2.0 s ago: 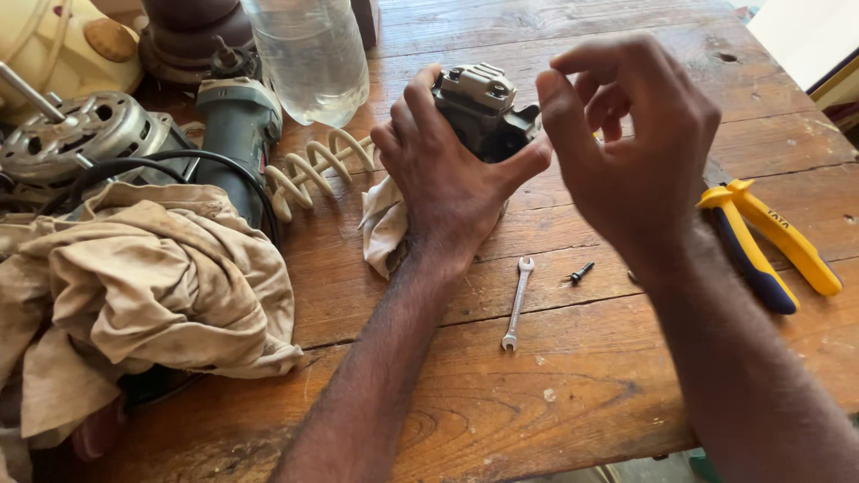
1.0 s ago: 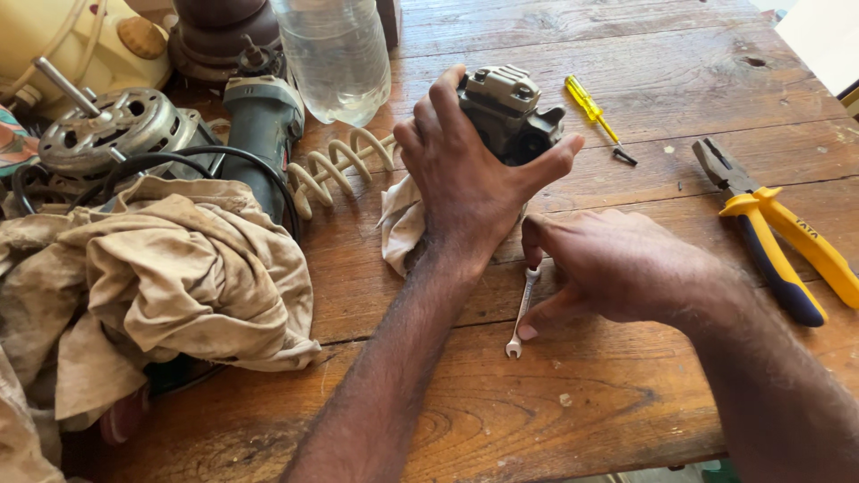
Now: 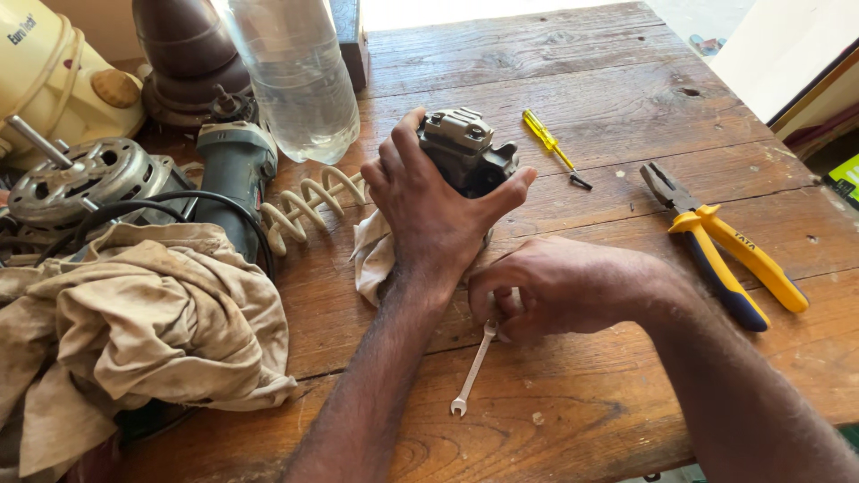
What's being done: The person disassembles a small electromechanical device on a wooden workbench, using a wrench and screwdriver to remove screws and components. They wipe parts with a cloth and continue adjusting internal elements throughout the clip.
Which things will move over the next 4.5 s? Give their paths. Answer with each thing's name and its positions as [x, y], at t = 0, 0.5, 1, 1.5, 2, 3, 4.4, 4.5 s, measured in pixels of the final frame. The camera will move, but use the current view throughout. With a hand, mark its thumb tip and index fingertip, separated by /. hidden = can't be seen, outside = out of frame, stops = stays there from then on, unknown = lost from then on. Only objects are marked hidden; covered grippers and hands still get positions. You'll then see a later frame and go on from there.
small silver open-end wrench: [475, 368] [461, 339] [573, 146] [552, 156] [541, 169] [526, 181] [521, 168] [520, 169]
left hand: [529, 183]/[418, 115] [528, 182]/[418, 117] [522, 195]/[419, 119] [533, 174]/[412, 132] [534, 167]/[415, 131] [526, 162]/[423, 119] [524, 163]/[440, 118] [526, 162]/[440, 119]
right hand: [509, 337]/[492, 324] [516, 341]/[500, 319] [539, 147]/[523, 130] [521, 147]/[528, 131] [508, 157]/[513, 132] [502, 146]/[502, 132] [515, 164]/[520, 106] [515, 166]/[523, 104]

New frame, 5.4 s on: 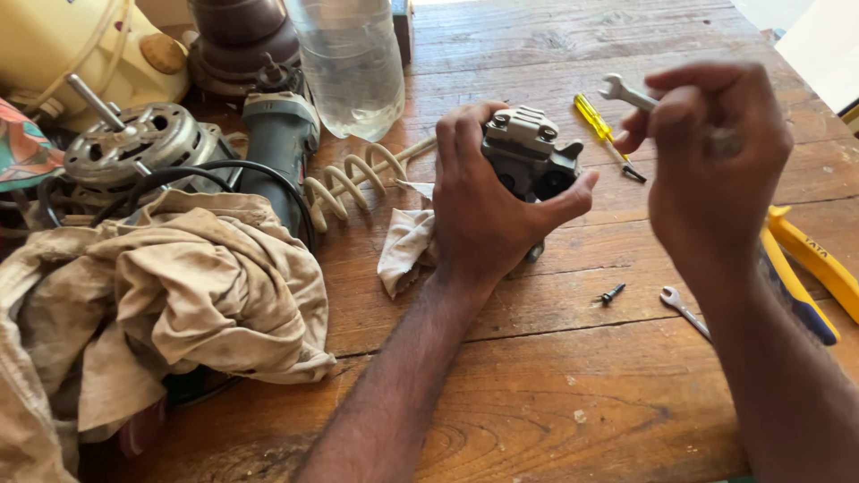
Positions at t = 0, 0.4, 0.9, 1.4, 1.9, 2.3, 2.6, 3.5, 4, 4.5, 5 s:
dark metal compressor block with silver cap: [528, 158] [527, 158] [523, 156] [517, 156] [504, 152] [505, 151] stops
small silver open-end wrench: [658, 107] [615, 134] [583, 169] [594, 167] [605, 156] [606, 155] [602, 140] [636, 115] [628, 128] [588, 150] [558, 190]
left hand: [590, 179]/[492, 104] [593, 183]/[493, 103] [585, 189]/[495, 107] [581, 192]/[493, 108] [561, 183]/[484, 107] [564, 181]/[483, 110] [574, 178]/[486, 103] [579, 184]/[486, 108] [587, 190]/[490, 108] [586, 173]/[491, 111] [541, 166]/[489, 110]
right hand: [669, 95]/[659, 99] [591, 134]/[600, 130] [573, 167]/[581, 146] [570, 167]/[583, 148] [559, 157]/[575, 146] [560, 154]/[571, 143] [577, 146]/[578, 124] [613, 121]/[609, 102] [615, 129]/[643, 101] [580, 162]/[598, 138] [542, 193]/[543, 179]

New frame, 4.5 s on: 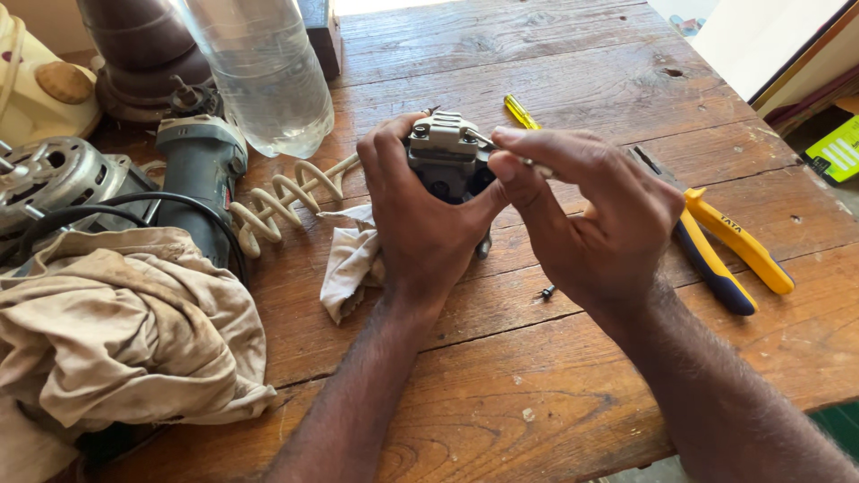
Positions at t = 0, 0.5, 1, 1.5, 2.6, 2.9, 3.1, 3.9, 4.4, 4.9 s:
dark metal compressor block with silver cap: [447, 162] [445, 158] [450, 164] [450, 164] [448, 164] [448, 162] [450, 164] [447, 164] [446, 170] [470, 190]
small silver open-end wrench: [507, 153] [486, 194] [521, 134] [526, 120] [534, 114] [536, 112] [539, 116] [549, 122] [568, 114] [546, 123]
left hand: [519, 172]/[419, 119] [476, 169]/[417, 118] [524, 175]/[415, 122] [524, 177]/[414, 122] [518, 175]/[418, 120] [517, 175]/[417, 120] [516, 175]/[417, 120] [517, 176]/[416, 120] [474, 166]/[417, 109] [468, 136]/[456, 131]
right hand: [501, 165]/[516, 140] [472, 198]/[469, 184] [525, 133]/[528, 112] [536, 118]/[555, 73] [546, 107]/[572, 47] [549, 106]/[565, 43] [552, 106]/[582, 46] [569, 114]/[568, 113] [590, 89]/[586, 104] [564, 102]/[562, 103]

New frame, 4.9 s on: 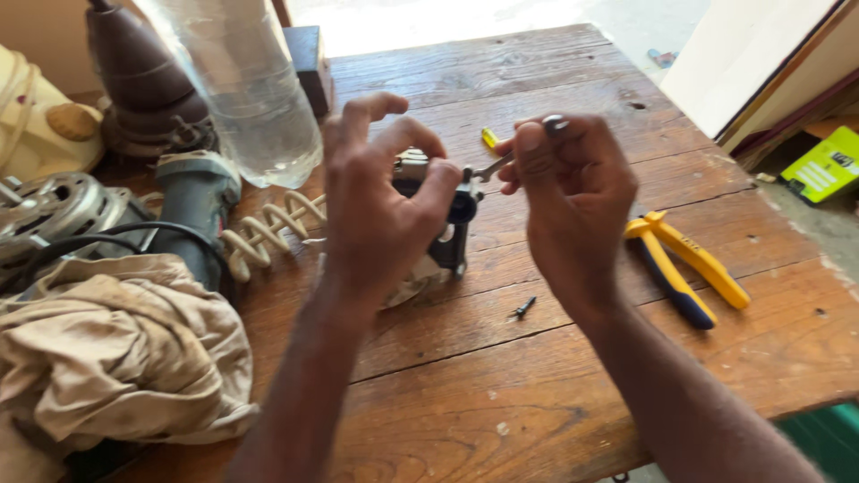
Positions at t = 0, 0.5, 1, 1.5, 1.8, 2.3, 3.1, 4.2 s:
small silver open-end wrench: [513, 153] [496, 159] [496, 160] [498, 158] [498, 157] [497, 159] [495, 160] [489, 180]
small stained off-white cloth: [409, 282] [409, 282] [409, 282] [409, 282] [409, 282] [409, 282] [409, 282] [411, 137]
left hand: [445, 165]/[434, 161] [436, 174]/[426, 166] [433, 162]/[413, 157] [438, 162]/[414, 156] [435, 163]/[414, 151] [434, 163]/[411, 154] [440, 161]/[417, 154] [370, 141]/[382, 152]
right hand: [527, 135]/[527, 135] [507, 139]/[508, 140] [500, 141]/[506, 141] [484, 160]/[497, 144] [483, 159]/[496, 144] [478, 161]/[492, 148] [476, 163]/[490, 148] [488, 178]/[501, 168]

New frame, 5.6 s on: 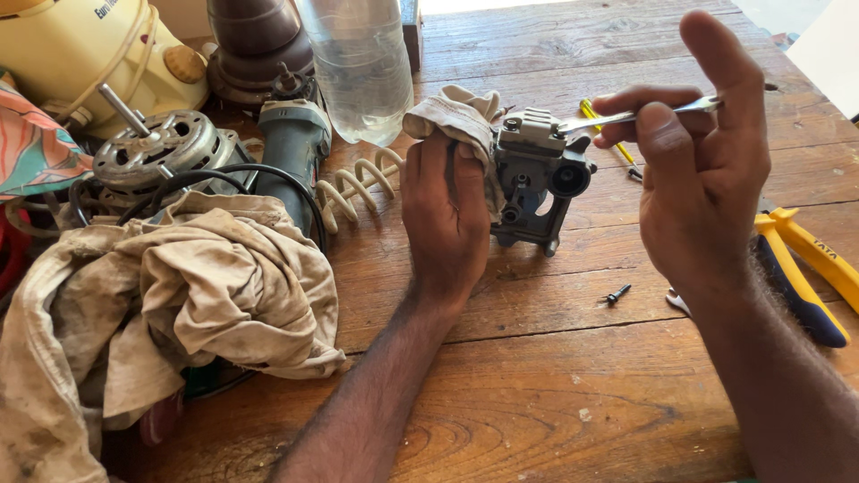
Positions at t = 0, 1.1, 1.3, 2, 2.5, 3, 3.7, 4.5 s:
right hand: [659, 111]/[697, 37] [557, 127]/[569, 126] [558, 129]/[564, 127] [559, 139]/[562, 133] [557, 137]/[561, 131] stops

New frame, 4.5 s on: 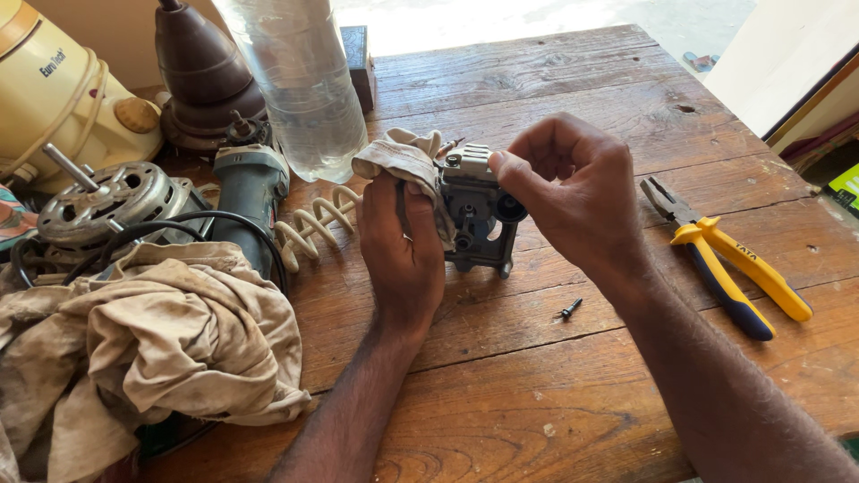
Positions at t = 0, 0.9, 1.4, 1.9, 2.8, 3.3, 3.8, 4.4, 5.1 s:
small stained off-white cloth: [401, 162] [447, 171] [544, 153] [546, 157] [517, 158] [490, 163] [505, 165] [665, 156] [665, 156]
left hand: [412, 188]/[416, 174] [474, 227]/[470, 200] [643, 313]/[625, 249] [773, 320]/[736, 223] [493, 226]/[429, 155] [482, 221]/[428, 173] [470, 214]/[422, 169] [464, 213]/[422, 171] [461, 217]/[421, 167]
right hand: [499, 161]/[508, 161] [490, 197]/[492, 178] [572, 118]/[609, 134] [552, 118]/[553, 119] [528, 137]/[516, 150] [515, 162]/[510, 151] [560, 137]/[550, 126] [520, 149]/[531, 142] [501, 160]/[506, 160]

